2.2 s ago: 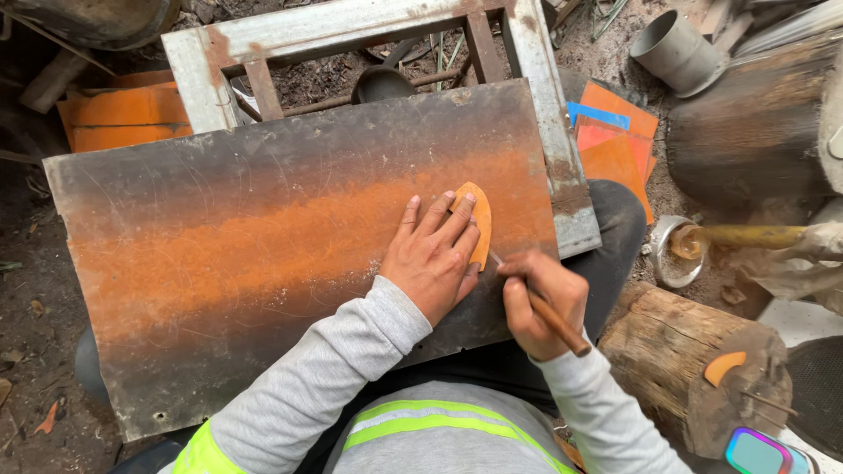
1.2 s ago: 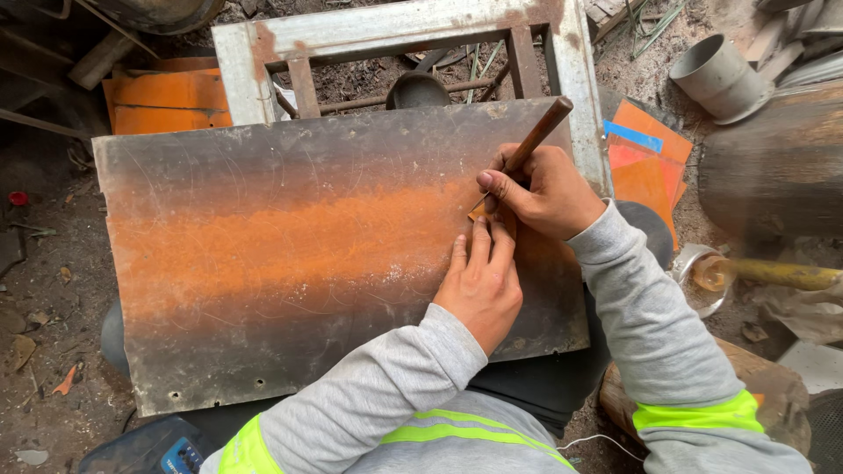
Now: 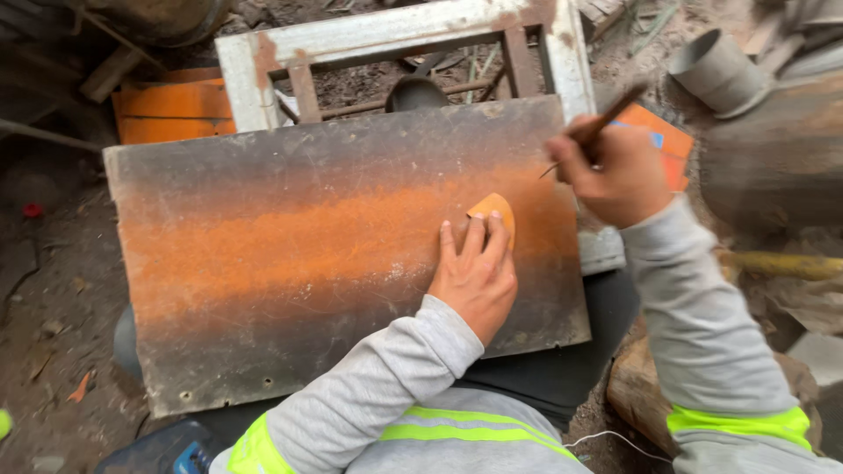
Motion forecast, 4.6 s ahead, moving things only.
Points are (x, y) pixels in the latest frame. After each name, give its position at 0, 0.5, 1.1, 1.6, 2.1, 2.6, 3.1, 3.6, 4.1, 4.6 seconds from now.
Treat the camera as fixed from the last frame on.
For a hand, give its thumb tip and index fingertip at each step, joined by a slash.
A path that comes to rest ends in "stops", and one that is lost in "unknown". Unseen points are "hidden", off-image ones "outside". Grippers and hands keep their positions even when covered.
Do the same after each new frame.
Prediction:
curved orange template: (502, 219) (502, 219) (502, 219) (502, 219) (502, 219) (502, 219) (502, 219) (520, 241) (422, 284) (518, 278)
wooden-handled metal scriber: (590, 130) (584, 266) (530, 218) (514, 214) (577, 248) (540, 351) (539, 346) (620, 320) (607, 322) (606, 331)
left hand: (499, 275)/(496, 237) (496, 284)/(492, 227) (495, 288)/(478, 201) (498, 289)/(476, 202) (497, 286)/(493, 216) (493, 267)/(498, 234) (492, 266)/(497, 230) (502, 277)/(493, 228) (398, 327)/(388, 277) (438, 321)/(451, 286)
right hand: (553, 144)/(559, 158) (535, 265)/(534, 263) (497, 242)/(502, 244) (491, 231)/(498, 227) (526, 241)/(523, 235) (513, 315)/(511, 304) (511, 308)/(509, 299) (583, 293)/(573, 286) (574, 297)/(564, 291) (574, 290)/(562, 278)

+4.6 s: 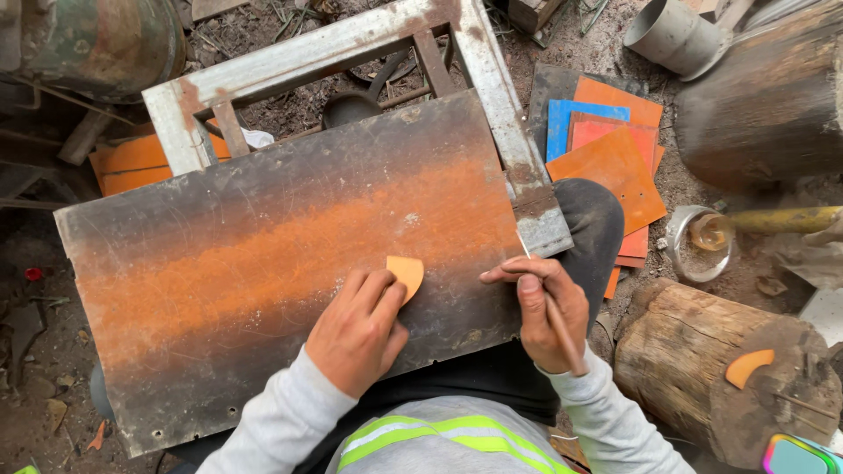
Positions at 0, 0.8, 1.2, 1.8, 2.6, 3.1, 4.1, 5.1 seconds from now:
curved orange template: (408, 276) (472, 219) (473, 217) (472, 216) (475, 218) stops
wooden-handled metal scriber: (553, 313) (505, 273) (502, 273) stops
left hand: (395, 326)/(401, 290) (409, 200)/(425, 182) (423, 212)/(447, 187) (414, 218)/(447, 185) (417, 221)/(444, 192) (421, 229)/(451, 202) (423, 220)/(449, 197) (398, 202)/(429, 159)
right hand: (518, 277)/(507, 267) (481, 261)/(484, 240) (473, 259)/(479, 237) (467, 260)/(471, 235) stops

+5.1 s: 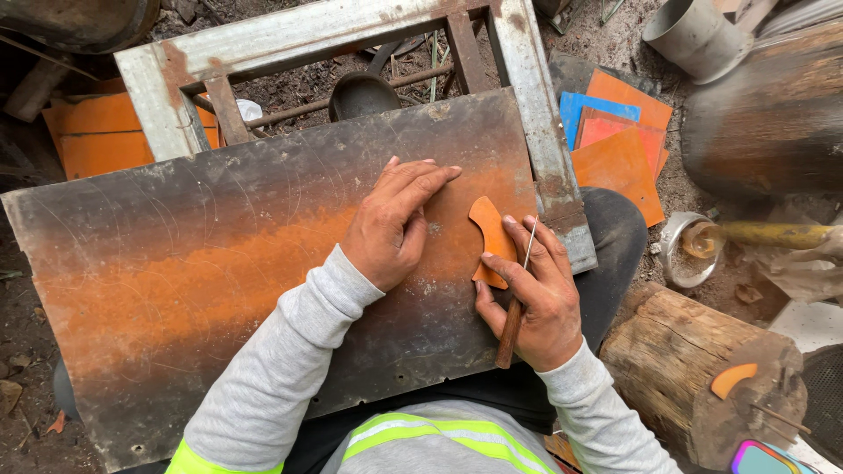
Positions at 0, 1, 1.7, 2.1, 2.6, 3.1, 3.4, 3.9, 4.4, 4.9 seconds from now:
wooden-handled metal scriber: (518, 296) (537, 274) (559, 215) (557, 217) (569, 291) (560, 359) (534, 345) (537, 342) (615, 300) (498, 135)
left hand: (412, 214)/(452, 170) (479, 287)/(485, 232) (479, 285)/(483, 233) (479, 285)/(484, 236) (479, 279)/(483, 234) (478, 281)/(481, 234) (475, 263)/(475, 239) (471, 263)/(480, 235) (482, 264)/(483, 231) (507, 271)/(497, 230)
right hand: (483, 286)/(488, 256) (512, 269)/(513, 234) (526, 200)/(512, 200) (526, 203)/(509, 206) (542, 261)/(526, 255) (533, 326)/(517, 316) (507, 314)/(496, 305) (509, 310)/(502, 300) (572, 278)/(564, 267) (475, 172)/(482, 165)

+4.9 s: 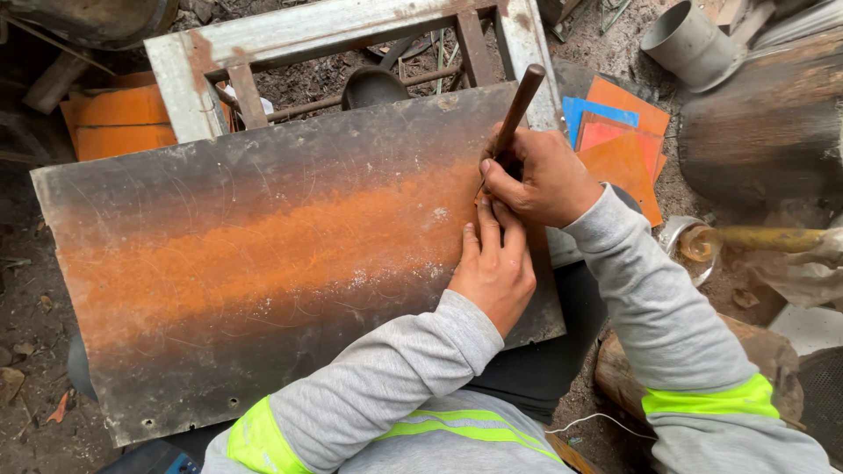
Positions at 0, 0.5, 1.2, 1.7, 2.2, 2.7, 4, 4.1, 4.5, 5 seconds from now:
orange and black metal sheet: (300, 255) (300, 255) (300, 255) (300, 255) (300, 255) (300, 255) (312, 249) (336, 254) (443, 236) (442, 194)
curved orange template: (506, 231) (506, 231) (506, 231) (506, 231) (506, 231) (506, 231) (97, 307) (126, 305) (246, 269) (298, 313)
wooden-handled metal scriber: (508, 129) (502, 130) (581, 192) (533, 205) (533, 193) (624, 262) (543, 329) (569, 315) (541, 340) (551, 222)
left hand: (515, 263)/(506, 223) (516, 260)/(505, 221) (492, 267)/(492, 203) (491, 270)/(484, 187) (493, 270)/(483, 188) (501, 261)/(494, 195) (71, 348)/(83, 337) (88, 345)/(102, 337) (193, 293)/(202, 277) (260, 332)/(258, 308)
right hand: (486, 164)/(492, 159) (482, 165)/(488, 157) (534, 210)/(529, 210) (500, 233)/(500, 231) (505, 210)/(508, 205) (577, 236)/(571, 224) (530, 286)/(523, 278) (549, 274)/(542, 264) (525, 305)/(519, 301) (555, 208)/(551, 202)

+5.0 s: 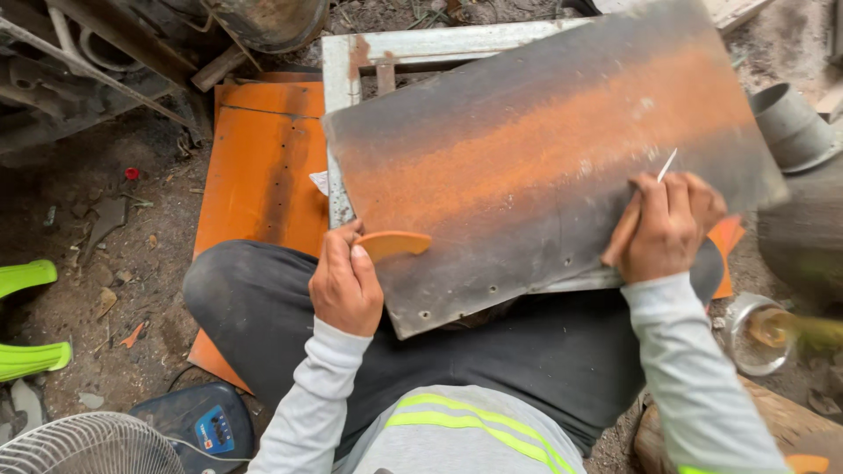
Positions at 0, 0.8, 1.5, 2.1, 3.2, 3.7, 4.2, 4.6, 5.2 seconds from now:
orange and black metal sheet: (543, 158) (530, 153) (531, 140) (568, 138) (568, 135) (568, 135) (568, 135) (568, 135) (566, 124)
curved orange template: (389, 242) (379, 152) (402, 321) (394, 214) (413, 238) (399, 244) (421, 230) (424, 240) (410, 25)
wooden-handled metal scriber: (635, 211) (606, 298) (592, 255) (570, 230) (574, 231) (574, 231) (573, 230) (574, 229) (591, 231)
left hand: (355, 248)/(356, 229) (335, 142)/(340, 136) (379, 308)/(385, 297) (369, 196)/(373, 190) (410, 220)/(402, 200) (383, 282)/(386, 261) (404, 219)/(402, 190) (405, 231)/(405, 199) (386, 44)/(372, 36)
right hand: (641, 198)/(638, 190) (606, 268)/(596, 262) (581, 224)/(581, 219) (566, 210)/(576, 195) (568, 211)/(577, 197) (567, 210)/(577, 197) (566, 210)/(577, 196) (568, 210)/(577, 195) (582, 211)/(602, 209)

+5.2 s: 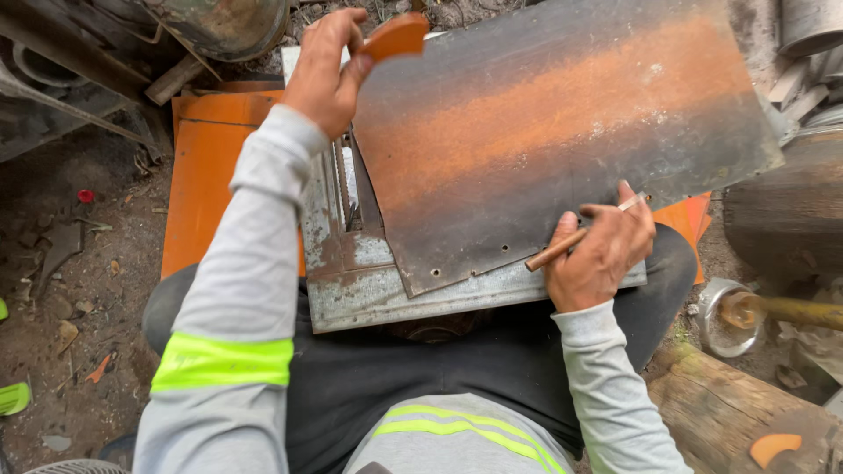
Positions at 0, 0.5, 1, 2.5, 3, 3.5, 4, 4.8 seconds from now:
orange and black metal sheet: (551, 132) (533, 133) (419, 118) (397, 136) stops
curved orange template: (393, 38) (377, 137) (333, 241) (507, 222) (492, 235) stops
wooden-handled metal scriber: (580, 236) (582, 232) (519, 126) (543, 274) (529, 286) (533, 286) (572, 279) (538, 284)
left hand: (367, 56)/(354, 48) (353, 167)/(352, 130) (323, 267)/(304, 234) (357, 158)/(355, 141) (419, 209)/(446, 191) (433, 225)/(469, 207) (435, 228)/(468, 206) (431, 211)/(449, 191)
right hand: (570, 217)/(589, 214) (575, 217)/(591, 205) (502, 121)/(512, 108) (510, 265)/(513, 235) (496, 276)/(498, 246) (502, 276)/(501, 254) (545, 264)/(526, 242) (502, 276)/(506, 256)

